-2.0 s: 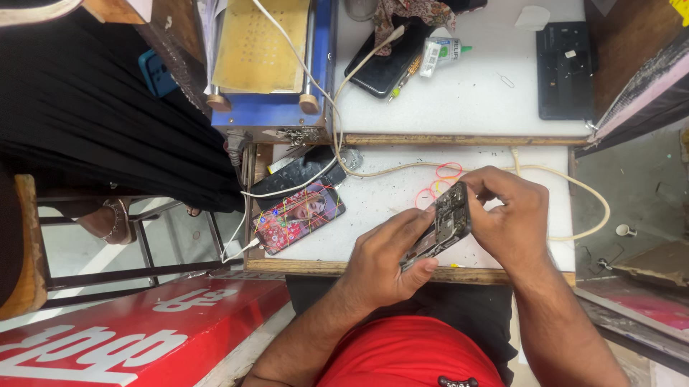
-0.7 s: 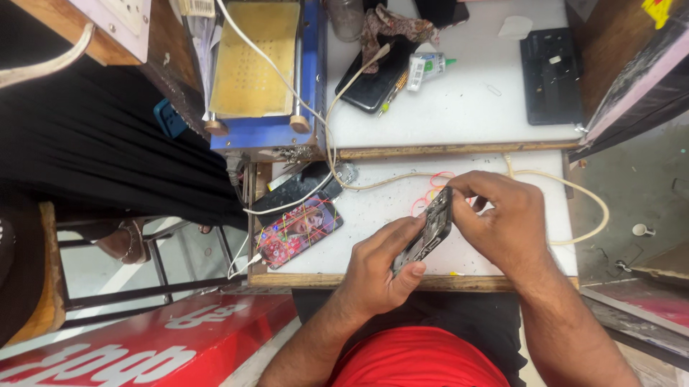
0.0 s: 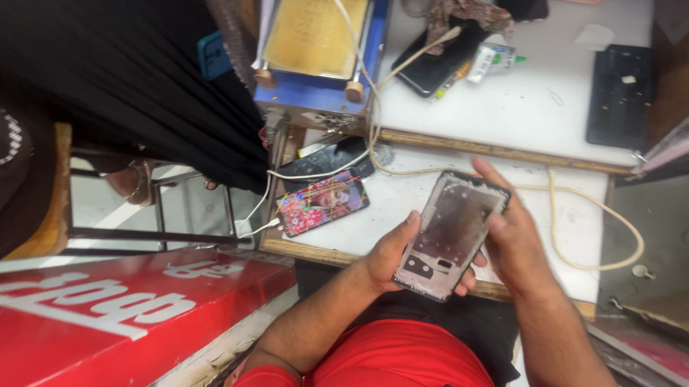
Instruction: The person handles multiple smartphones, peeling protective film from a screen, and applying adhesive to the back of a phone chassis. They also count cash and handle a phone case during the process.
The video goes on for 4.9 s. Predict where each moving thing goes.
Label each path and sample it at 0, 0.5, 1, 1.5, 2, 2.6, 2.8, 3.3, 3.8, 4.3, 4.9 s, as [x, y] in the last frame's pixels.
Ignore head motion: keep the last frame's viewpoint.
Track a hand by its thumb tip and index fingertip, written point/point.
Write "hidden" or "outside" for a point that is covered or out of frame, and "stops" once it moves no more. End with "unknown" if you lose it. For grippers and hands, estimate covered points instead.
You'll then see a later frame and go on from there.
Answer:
phone chassis frame: [451, 234] [482, 237] [511, 236] [513, 248] [466, 266] [513, 200] [511, 204] [492, 209] [481, 216] [480, 203] [494, 208]
patterned cleaning cloth: [465, 15] [465, 15] [465, 15] [465, 15] [465, 15] [510, 64] [527, 82] [512, 181] [529, 188] [507, 173] [478, 143]
left hand: [409, 213]/[471, 230] [456, 202]/[462, 183] [446, 229]/[444, 203] [390, 229]/[392, 217] [416, 237]/[439, 233] [498, 6]/[492, 1] [507, 89]/[500, 80] [508, 161]/[518, 157] [527, 171]/[531, 163] [503, 157]/[508, 153] [466, 136]/[474, 126]
right hand: [483, 209]/[480, 164] [494, 222]/[498, 171] [530, 236]/[541, 185] [543, 262]/[574, 214] [531, 283]/[468, 208] [585, 162]/[518, 133] [578, 165]/[514, 138] [545, 165]/[479, 172] [540, 167]/[486, 159] [531, 163]/[469, 172] [545, 160]/[483, 149]

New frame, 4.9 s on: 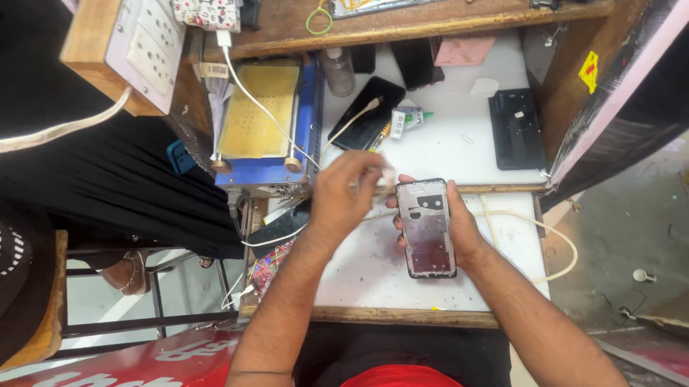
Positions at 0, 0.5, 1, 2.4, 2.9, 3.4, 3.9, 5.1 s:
phone chassis frame: [426, 228] [428, 229] [428, 226] [426, 228] [423, 226] [434, 223] [445, 216] [428, 242]
patterned cleaning cloth: [383, 177] [425, 192] hidden hidden [404, 197] [423, 184] [437, 209] [451, 64]
left hand: [375, 175]/[377, 166] [415, 191]/[417, 183] [408, 188]/[404, 186] [418, 184]/[416, 178] [403, 189]/[398, 188] [410, 189]/[413, 179] [426, 206]/[430, 196] [424, 212]/[431, 189]
right hand: [452, 180]/[403, 182] [451, 183]/[409, 205] [448, 184]/[408, 185] [437, 178]/[406, 203] [437, 184]/[407, 212] [464, 183]/[430, 166] [486, 179]/[434, 163] [455, 177]/[404, 215]

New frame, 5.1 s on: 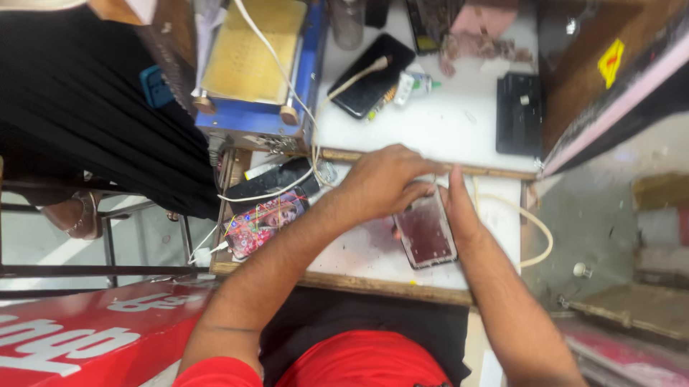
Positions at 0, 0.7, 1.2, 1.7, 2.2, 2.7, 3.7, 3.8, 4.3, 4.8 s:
phone chassis frame: [424, 224] [408, 183] [425, 193] [427, 199] [418, 196] [432, 198] [430, 205] [436, 199] [420, 242] [388, 234]
left hand: [431, 193]/[442, 171] [369, 193]/[366, 189] [388, 212]/[391, 197] [402, 297]/[418, 265] [319, 181]/[316, 111] [374, 211]/[373, 212] [402, 220]/[399, 211] [399, 221]/[399, 208] [389, 276]/[383, 228] [363, 260]/[368, 224]
right hand: [463, 165]/[402, 194] [423, 165]/[416, 149] [440, 174]/[440, 135] [480, 175]/[441, 135] [455, 174]/[429, 135] [504, 163]/[459, 135] [486, 169]/[444, 147] [500, 168]/[464, 134] [461, 267]/[477, 199] [500, 240]/[493, 242]

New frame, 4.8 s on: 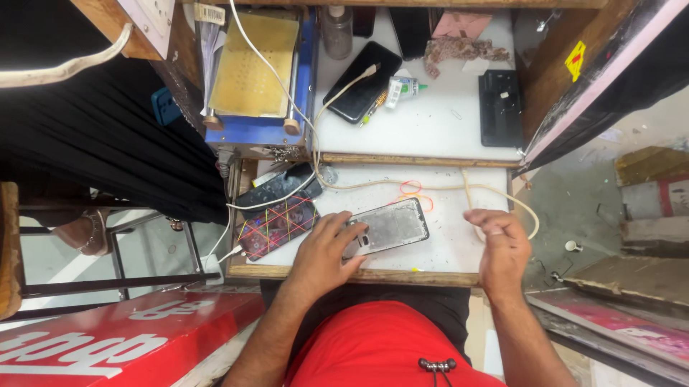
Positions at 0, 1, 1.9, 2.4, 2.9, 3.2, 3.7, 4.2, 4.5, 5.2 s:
phone chassis frame: [385, 228] [383, 222] [383, 222] [405, 233] [395, 238] [395, 238] [395, 238] [395, 238] [395, 238] [410, 246]
phone wrapped in rubber bands: [279, 227] [279, 227] [279, 227] [279, 227] [286, 227] [285, 232] [280, 246] [290, 255] stops
phone display panel with orange flex cable: [279, 189] [279, 189] [279, 189] [279, 189] [279, 189] [279, 189] [279, 189] [280, 191] [289, 190] [286, 205]
glue tube with green nozzle: [403, 89] [403, 89] [416, 96] [407, 119] stops
left hand: [363, 259]/[363, 224] [366, 166]/[358, 142] [418, 112]/[421, 93] [393, 254]/[409, 221] [300, 248]/[288, 208] [294, 251]/[287, 213] [292, 272]/[285, 228] [290, 226]/[280, 193] [289, 219]/[280, 187] [269, 226]/[291, 200]
right hand: [491, 224]/[485, 227] [435, 216]/[429, 211] [459, 99]/[459, 100] [459, 225]/[454, 214] [442, 245]/[438, 230] [443, 245]/[440, 230] [382, 250]/[371, 239] [395, 246]/[386, 230] [433, 255]/[434, 219] [435, 266]/[445, 225]

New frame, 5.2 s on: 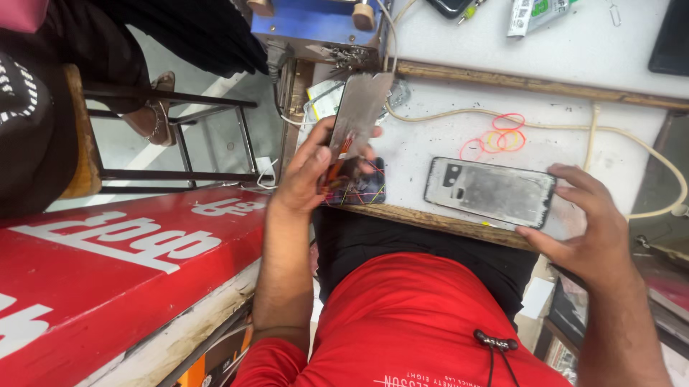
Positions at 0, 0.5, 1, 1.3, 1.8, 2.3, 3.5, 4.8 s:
phone chassis frame: [489, 193] [545, 186] [533, 136] [532, 136] [523, 132] [532, 141] [542, 146] [566, 142]
phone display panel with orange flex cable: [355, 129] [468, 164] [476, 147] [484, 154] [470, 144] [475, 143] [504, 152] [500, 134]
left hand: [328, 148]/[358, 116] [449, 194]/[478, 186] [455, 176]/[485, 167] [466, 197]/[489, 181] [432, 158]/[481, 158] [422, 133]/[484, 155] [458, 147]/[501, 162] [452, 134]/[501, 148]
right hand: [519, 228]/[557, 184] [635, 197]/[640, 147] [534, 166]/[531, 138] [528, 165]/[519, 151] [529, 170]/[514, 157] [557, 178]/[522, 156] [530, 176]/[534, 155] [564, 195]/[530, 152]

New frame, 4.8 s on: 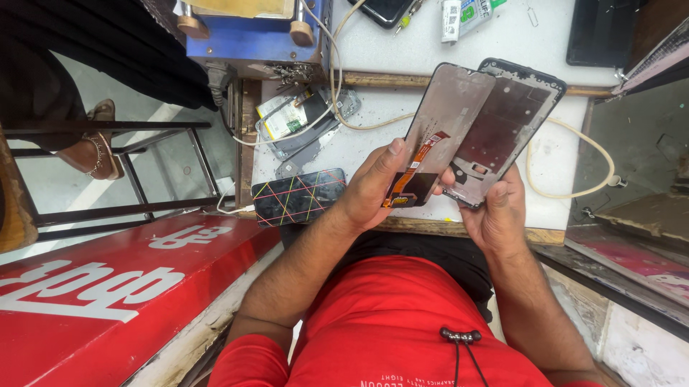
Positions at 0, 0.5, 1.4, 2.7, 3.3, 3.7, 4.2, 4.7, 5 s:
phone chassis frame: [504, 133] [496, 123] [515, 116] [463, 142] [470, 159] [475, 170] [491, 168] [487, 170] [477, 171]
phone display panel with orange flex cable: [438, 135] [429, 123] [465, 149] [455, 144] [470, 159] [475, 170] [491, 168] hidden hidden
left hand: [394, 140]/[444, 147] [385, 126]/[438, 134] [467, 201]/[443, 133] [483, 209]/[449, 124] [476, 213]/[465, 155] [466, 204]/[471, 170] [421, 187]/[420, 170] [409, 191]/[430, 168] [422, 184]/[425, 162]
right hand: [504, 188]/[471, 148] [502, 182]/[477, 138] [494, 195]/[485, 130] [455, 210]/[457, 188] [449, 224]/[461, 172] [522, 182]/[520, 153] [564, 168]/[540, 152] [558, 156]/[548, 120] [544, 169]/[536, 131]

